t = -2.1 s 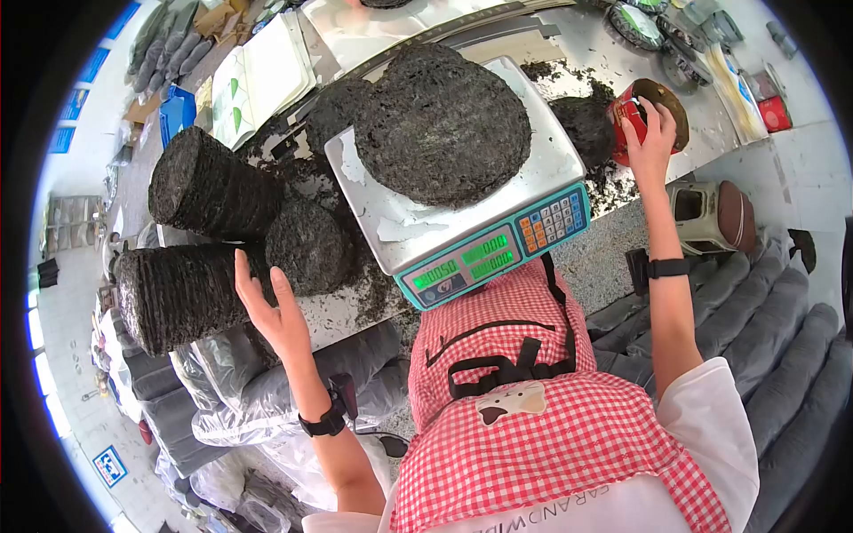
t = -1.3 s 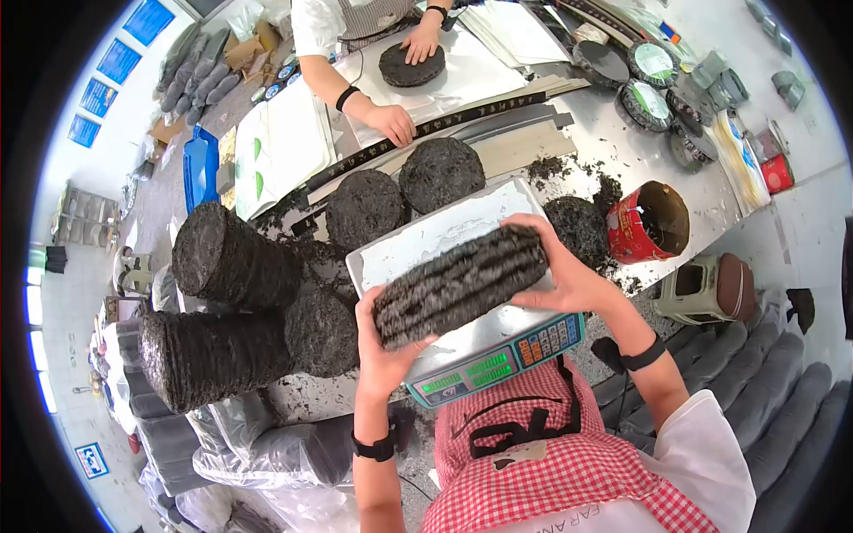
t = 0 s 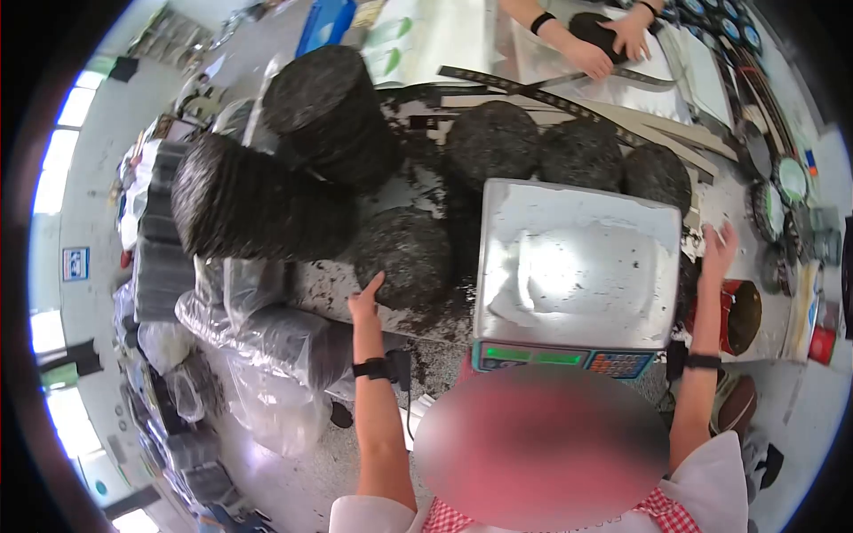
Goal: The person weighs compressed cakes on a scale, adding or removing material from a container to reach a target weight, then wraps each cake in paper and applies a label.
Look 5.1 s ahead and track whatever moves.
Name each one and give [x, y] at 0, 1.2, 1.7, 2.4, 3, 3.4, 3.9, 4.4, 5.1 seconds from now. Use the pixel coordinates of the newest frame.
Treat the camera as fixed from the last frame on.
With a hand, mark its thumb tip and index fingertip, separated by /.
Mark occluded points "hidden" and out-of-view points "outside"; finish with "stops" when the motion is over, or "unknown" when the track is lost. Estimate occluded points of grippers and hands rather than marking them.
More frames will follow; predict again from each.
round dark seaweed cake: [403, 256] [438, 277] [422, 297] [495, 263] [582, 267] [605, 266] [605, 266] [643, 281] [646, 150]
round dark seaweed cake: hidden [364, 295] [376, 298] [365, 279] [414, 304] [452, 322] [452, 322] [452, 322] [400, 258]
left hand: [382, 273]/[367, 285] [330, 350]/[337, 310] [347, 356]/[357, 322] [342, 349]/[337, 315] [508, 309]/[466, 241] [478, 248]/[423, 200] [517, 256]/[466, 203] [587, 313]/[533, 207] [387, 270]/[352, 265]
right hand: [708, 226]/[724, 222] [473, 338]/[503, 300] [425, 383]/[444, 343] [525, 345]/[568, 304] [658, 351]/[688, 310] [701, 339]/[714, 328] [716, 292]/[704, 274] [676, 323]/[723, 256] [668, 170]/[664, 175]

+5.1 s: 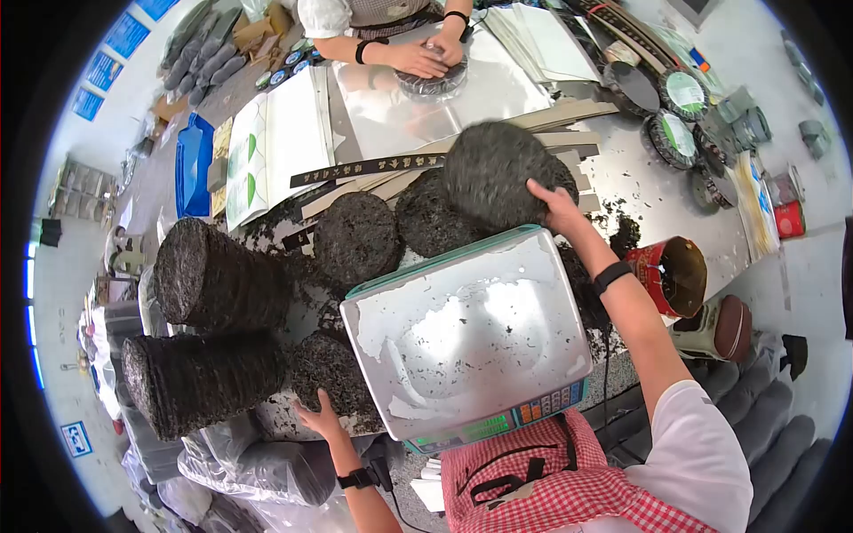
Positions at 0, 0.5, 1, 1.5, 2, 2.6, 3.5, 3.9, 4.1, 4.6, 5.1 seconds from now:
round dark seaweed cake: [331, 373] [328, 370] [303, 435] [305, 444] [293, 449] [288, 441] [454, 362] [457, 367] [457, 367] [477, 367] [473, 345]
left hand: [319, 393]/[291, 400] [319, 401]/[323, 398] [325, 487]/[299, 444] [291, 497]/[286, 464] [283, 505]/[279, 472] [283, 489]/[281, 466] [315, 466]/[295, 441] [286, 462]/[265, 436] [318, 443]/[288, 406] [449, 373]/[420, 338] [468, 362]/[439, 323]
right hand: [528, 183]/[532, 185] [596, 221]/[613, 199] [345, 515]/[323, 465] [376, 470]/[383, 440] [371, 452]/[370, 416] [353, 465]/[346, 434] [466, 463]/[433, 467] [596, 423]/[625, 381] [607, 400]/[610, 347] [536, 282]/[531, 252] [502, 275]/[485, 256]

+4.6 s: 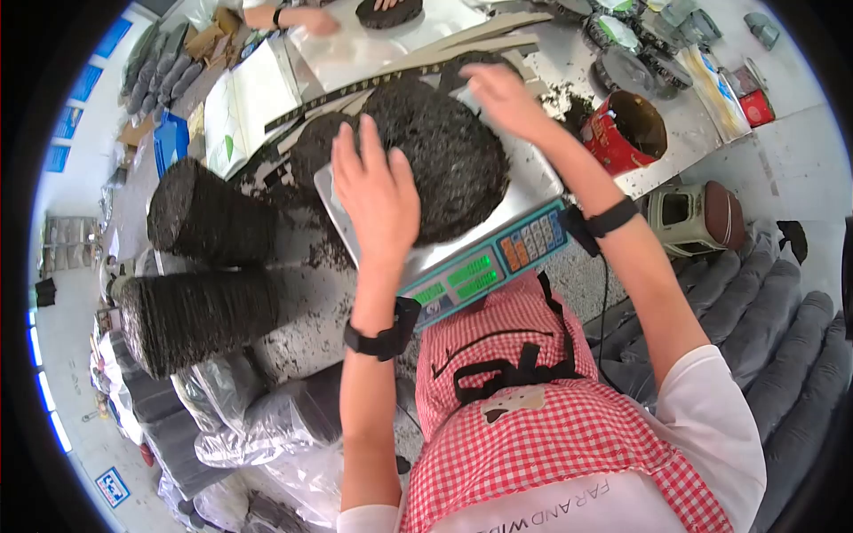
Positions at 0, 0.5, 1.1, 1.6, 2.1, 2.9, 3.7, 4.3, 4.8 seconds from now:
round dark seaweed cake: [429, 163] [427, 159] [432, 167] [428, 163] [428, 163] [429, 127] [436, 68] stops
tall stack of seaweed cakes: [197, 317] [197, 317] [197, 317] [197, 317] [197, 317] [197, 317] [197, 317] [201, 301] [195, 299]
left hand: [398, 154]/[366, 120] [419, 158]/[387, 128] [429, 155]/[413, 124] [370, 170]/[346, 127] [306, 207]/[274, 196] [396, 168]/[329, 130] [237, 393]/[237, 392] [204, 345]/[213, 331] [175, 359]/[181, 352]
right hand: [466, 89]/[459, 73] [439, 96]/[422, 84] [439, 110]/[432, 117] [589, 87]/[601, 84] [558, 184]/[564, 157] [482, 117]/[485, 63] [538, 48]/[549, 37] [172, 382]/[144, 339] [189, 286]/[168, 252]

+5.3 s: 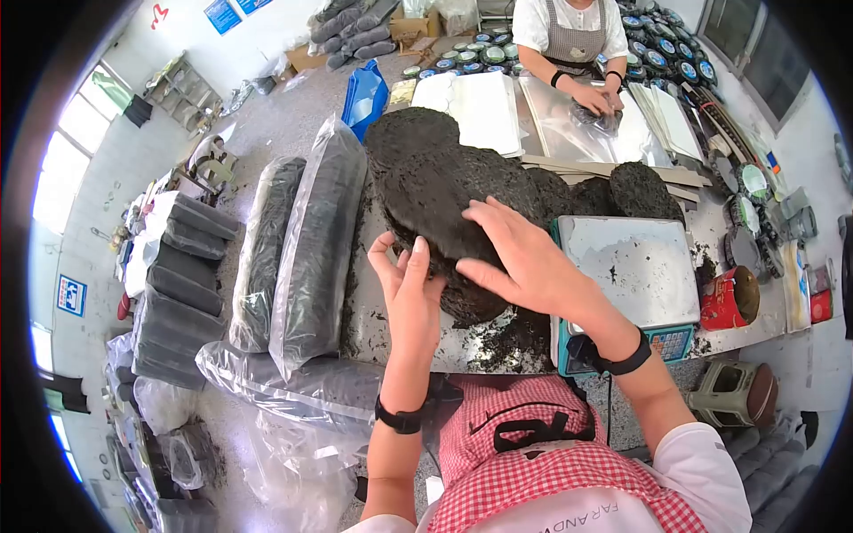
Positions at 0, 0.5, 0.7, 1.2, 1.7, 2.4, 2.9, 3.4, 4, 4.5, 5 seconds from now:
round dark seaweed cake: [433, 213] [489, 185] [562, 154] [612, 225] [641, 260] [641, 260] [641, 260] [641, 260] [662, 270] [659, 269] [642, 273]
thin ragged seaweed sheet: [691, 290] [691, 290] [691, 290] [691, 290] [691, 290] [691, 290] [691, 290] [691, 290] [683, 288] [731, 270] [627, 268]
left hand: [417, 243]/[398, 231] [519, 254]/[474, 219] [545, 252]/[509, 216] [637, 296]/[657, 267] [484, 296]/[478, 233] [518, 313]/[513, 290] [537, 332]/[524, 303] [615, 353]/[591, 313] [672, 276]/[667, 240] [665, 301]/[680, 265] [603, 286]/[593, 263]
right hand: [465, 270]/[479, 210] [558, 264]/[556, 220] [630, 236]/[632, 191] [690, 239]/[679, 222] [695, 264]/[708, 250] [631, 284]/[640, 255] [715, 325]/[732, 315] [719, 256]/[716, 240] [702, 279]/[716, 269] [755, 265]/[767, 253] [664, 253]/[677, 246]

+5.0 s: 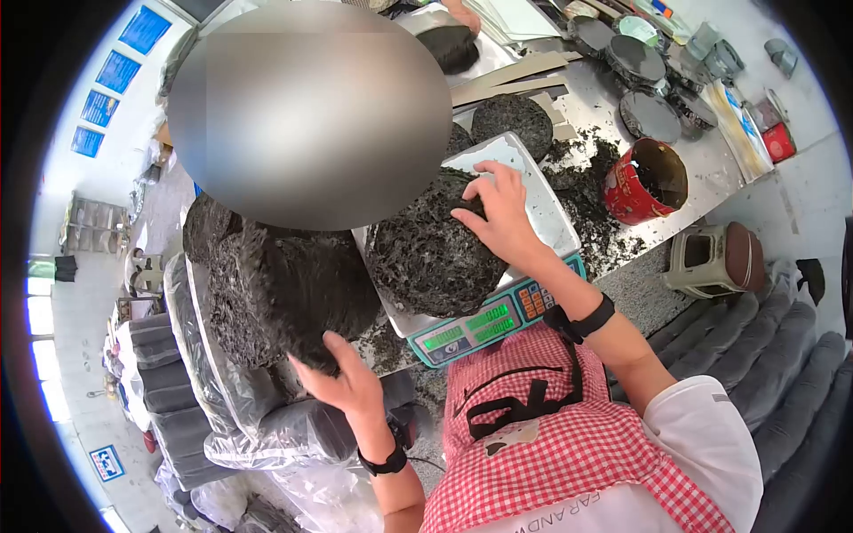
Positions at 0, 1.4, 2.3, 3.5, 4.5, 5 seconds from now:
round dark seaweed cake: [429, 253] [422, 221] [429, 237] [429, 237] [468, 232] [498, 84]
left hand: [323, 334]/[294, 321] [403, 274]/[314, 253] [353, 276]/[312, 260] [458, 313]/[440, 266] [434, 247]/[396, 227] [412, 186]/[354, 167]
right hand: [459, 207]/[471, 189] [474, 208]/[475, 140] [568, 183]/[559, 170] [566, 239]/[572, 216] [511, 236]/[549, 187] [537, 90]/[537, 82]

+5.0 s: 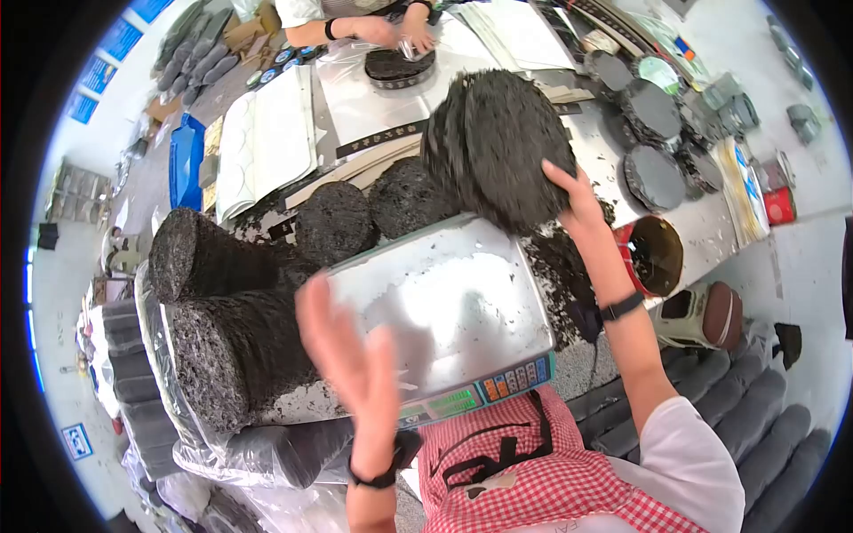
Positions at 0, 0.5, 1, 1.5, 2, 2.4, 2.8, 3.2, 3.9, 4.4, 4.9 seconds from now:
round dark seaweed cake: [497, 149] [466, 163] [453, 175] stops
round dark seaweed cake: hidden hidden [188, 388] [200, 345] [202, 355] [197, 405] [219, 388] [291, 304] [423, 327] stops
round dark seaweed cake: hidden hidden hidden [206, 404] [209, 421] [209, 436] [211, 434] [208, 430] [255, 430] [229, 379] [223, 388]
left hand: [374, 331]/[308, 293] [218, 416]/[211, 402] [188, 443]/[168, 436] [210, 456]/[196, 418] [213, 469]/[200, 434] [226, 477]/[201, 442] [244, 464]/[204, 442] [229, 478]/[200, 456] [285, 496]/[247, 448] [216, 439]/[196, 404] [205, 441]/[176, 429]
right hand: [543, 169]/[544, 148] [508, 166]/[540, 142] [244, 483]/[203, 426] [216, 408]/[208, 366] [227, 424]/[209, 377] [236, 476]/[206, 453] [261, 462]/[234, 456] [354, 374]/[362, 324] [309, 504]/[280, 451] [416, 386]/[443, 341] [574, 309]/[597, 280]

